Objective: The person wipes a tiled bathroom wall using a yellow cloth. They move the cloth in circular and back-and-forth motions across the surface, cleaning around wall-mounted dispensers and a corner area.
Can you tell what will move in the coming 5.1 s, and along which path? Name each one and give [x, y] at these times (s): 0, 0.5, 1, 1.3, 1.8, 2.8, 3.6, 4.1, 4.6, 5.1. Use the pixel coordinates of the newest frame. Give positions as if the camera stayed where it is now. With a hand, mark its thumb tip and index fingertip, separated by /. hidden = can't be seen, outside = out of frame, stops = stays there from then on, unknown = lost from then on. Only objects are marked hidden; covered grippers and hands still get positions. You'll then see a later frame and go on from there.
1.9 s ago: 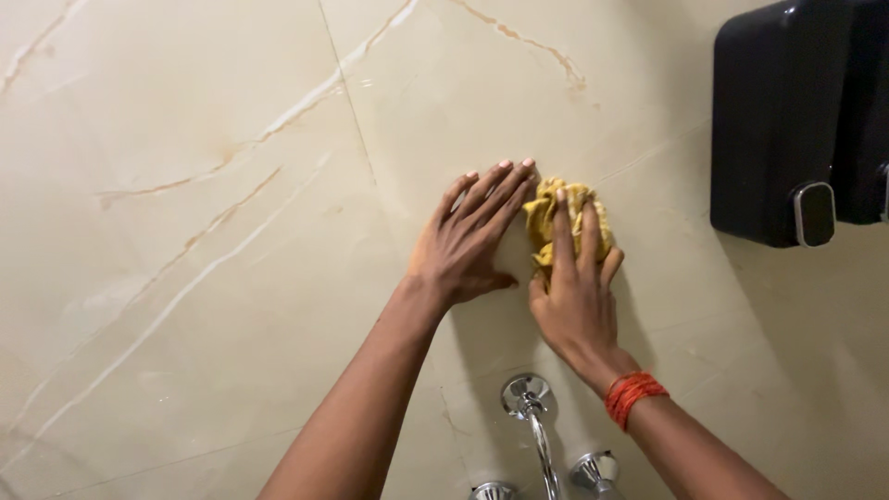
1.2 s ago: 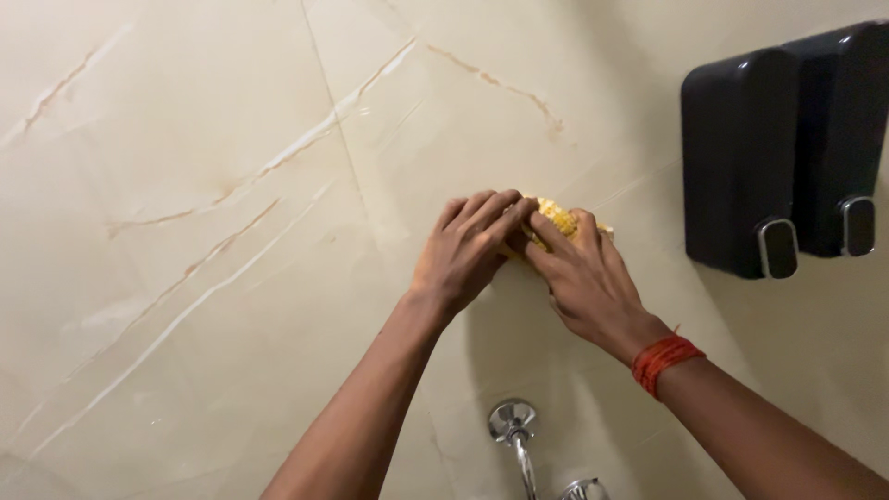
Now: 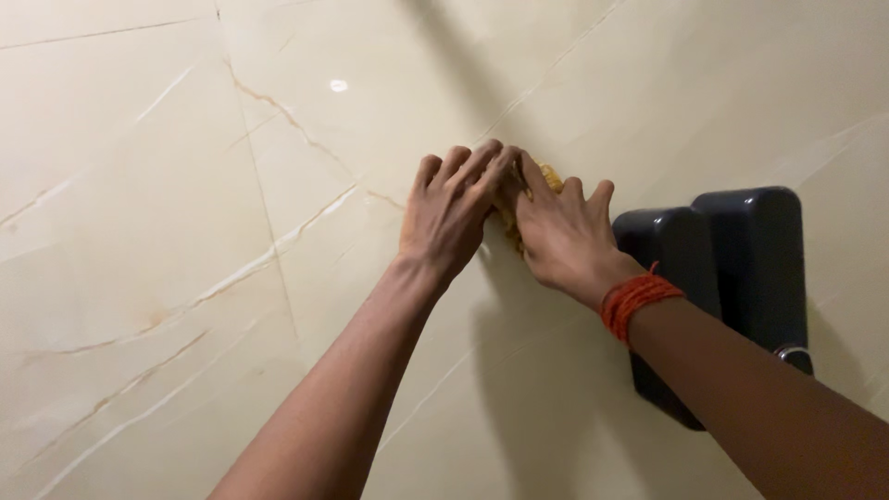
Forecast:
yellow cloth: [531, 199] [559, 137] [580, 113] [606, 103] [646, 89] [686, 92] [742, 96] [765, 135] [749, 98] [763, 119]
left hand: [478, 199]/[507, 144] [526, 146]/[533, 115] [556, 118]/[565, 102] [579, 111]/[591, 82] [615, 129]/[623, 65] [624, 132]/[604, 81] [639, 137]/[616, 85] [728, 171]/[709, 81] [729, 179]/[710, 75] [726, 179]/[708, 79]
right hand: [541, 248]/[527, 201] [544, 188]/[542, 105] [576, 175]/[579, 81] [607, 147]/[599, 70] [647, 138]/[654, 57] [680, 132]/[702, 54] [744, 142]/[760, 66] [799, 185]/[778, 118] [792, 128]/[740, 76] [804, 153]/[750, 106]

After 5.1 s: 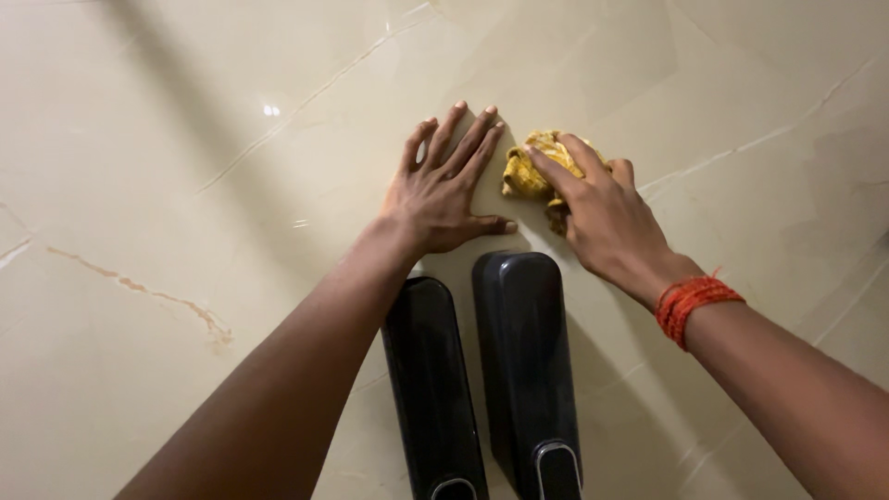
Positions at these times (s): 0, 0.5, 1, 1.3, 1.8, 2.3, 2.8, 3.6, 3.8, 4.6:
yellow cloth: [546, 172] [569, 205] [580, 225] [553, 162] [568, 185] [594, 228] [605, 253] [614, 262] [620, 262] [664, 285]
right hand: [588, 211]/[533, 157] [602, 248]/[553, 185] [618, 264]/[562, 203] [587, 185]/[534, 146] [604, 227]/[556, 164] [615, 269]/[597, 206] [611, 325]/[611, 230] [617, 327]/[624, 237] [629, 328]/[632, 238] [667, 318]/[667, 259]

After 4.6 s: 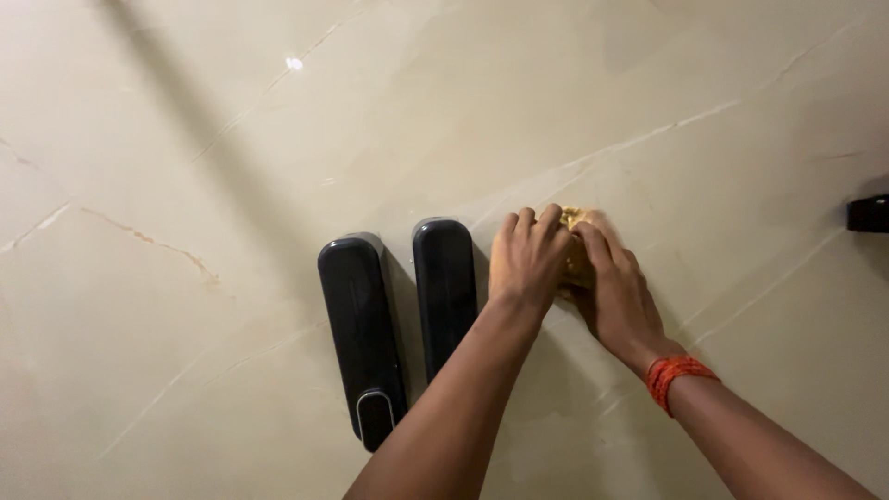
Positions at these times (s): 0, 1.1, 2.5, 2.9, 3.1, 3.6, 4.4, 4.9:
yellow cloth: [576, 250] [577, 311] [624, 210] [641, 241] [644, 253] [657, 292] [657, 297] [678, 220]
left hand: [549, 260]/[558, 236] [548, 347]/[547, 336] [594, 241]/[590, 230] [607, 273]/[607, 259] [610, 284]/[610, 269] [625, 322]/[626, 306] [632, 319]/[644, 294] [642, 278]/[636, 173]
right hand: [574, 279]/[574, 228] [602, 364]/[572, 307] [647, 254]/[603, 206] [671, 284]/[618, 235] [679, 294]/[623, 247] [698, 338]/[640, 287] [668, 337]/[658, 280] [685, 260]/[696, 205]

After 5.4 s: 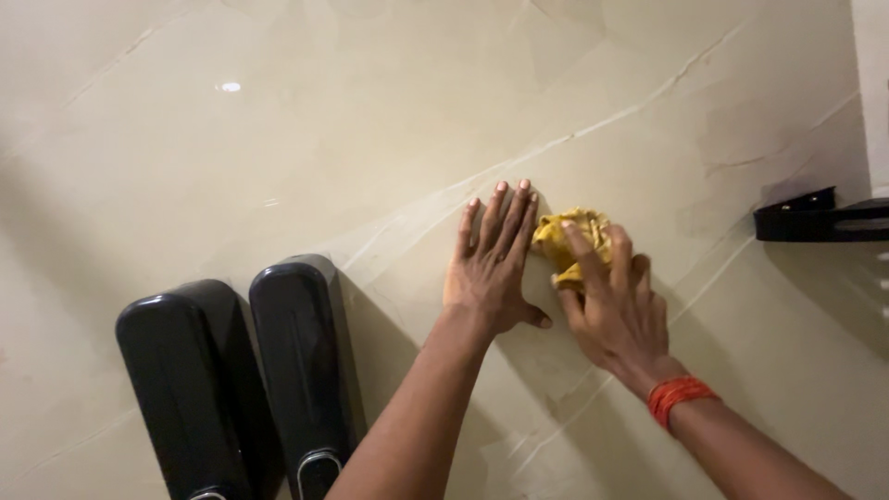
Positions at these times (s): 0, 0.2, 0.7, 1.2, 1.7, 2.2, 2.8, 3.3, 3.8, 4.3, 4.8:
yellow cloth: [572, 244] [571, 251] [621, 200] [672, 166] [624, 213] [686, 176] [664, 202] [593, 275] [684, 247] [728, 241] [652, 277]
left hand: [547, 330]/[530, 194] [547, 330]/[530, 195] [549, 330]/[531, 195] [556, 327]/[532, 196] [576, 289]/[535, 190] [569, 276]/[535, 194] [566, 271]/[533, 193] [545, 255]/[533, 194] stops
right hand: [565, 294]/[568, 226] [574, 289]/[566, 227] [617, 226]/[629, 166] [661, 190]/[684, 136] [611, 246]/[621, 175] [676, 198]/[692, 138] [644, 235]/[663, 175] [589, 312]/[581, 254] [672, 269]/[690, 217] [714, 261]/[748, 215] [635, 304]/[661, 252]

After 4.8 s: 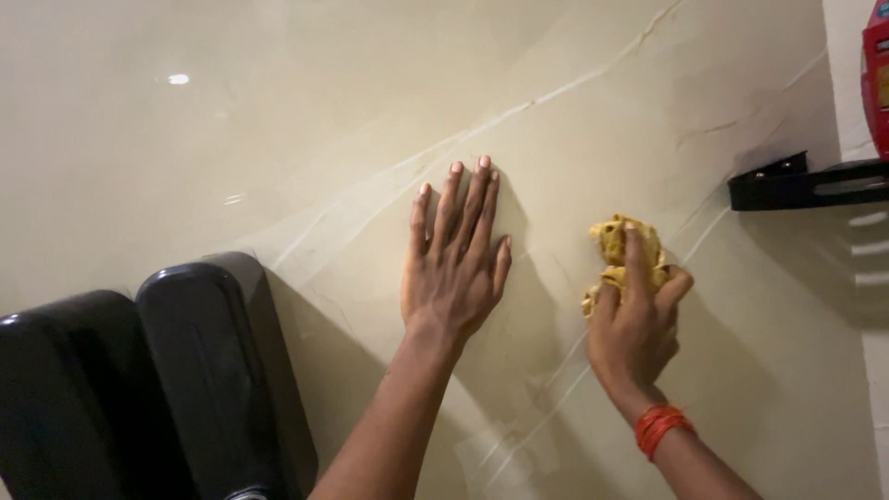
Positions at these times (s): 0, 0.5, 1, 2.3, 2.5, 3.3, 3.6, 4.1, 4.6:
yellow cloth: [625, 258] [584, 274] [703, 279] [623, 266] [670, 259] [570, 333] [517, 356] [449, 419] [415, 389]
left hand: [506, 241]/[491, 173] [506, 240]/[490, 172] [504, 240]/[491, 174] [505, 244]/[490, 178] [505, 243]/[490, 177] [468, 277]/[483, 201] [464, 377]/[501, 323] [422, 498]/[406, 492] [394, 421]/[384, 449]
right hand: [609, 288]/[634, 230] [571, 304]/[584, 243] [696, 299]/[725, 252] [615, 296]/[627, 239] [657, 285]/[680, 240] [554, 386]/[557, 303] [506, 429]/[507, 352] [436, 450]/[449, 382] [410, 385]/[453, 359]

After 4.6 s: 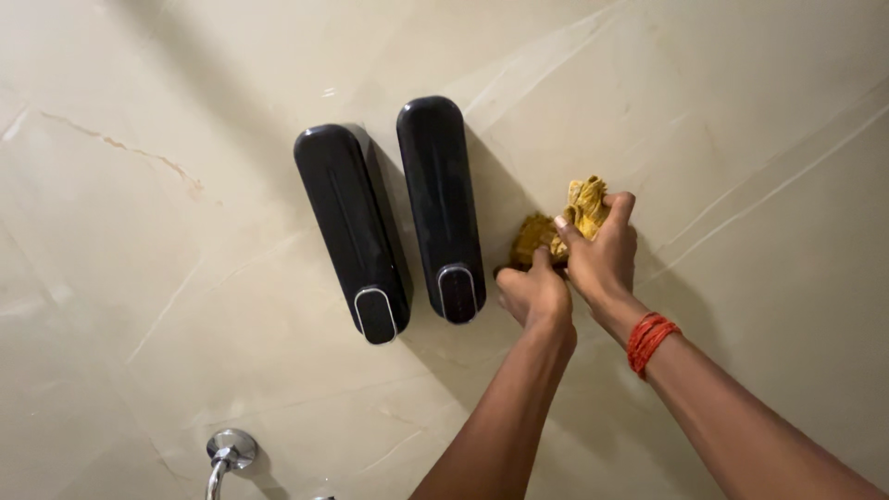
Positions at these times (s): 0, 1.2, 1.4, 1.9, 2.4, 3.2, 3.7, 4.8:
yellow cloth: [563, 226] [566, 6] outside outside outside [596, 18] outside outside
left hand: [544, 248]/[528, 272] [545, 37]/[517, 68] [547, 23]/[530, 54] outside outside [568, 54]/[568, 23] [582, 39]/[595, 5] outside
right hand: [561, 221]/[599, 205] [574, 1]/outside outside outside outside [625, 59]/outside [651, 37]/outside outside

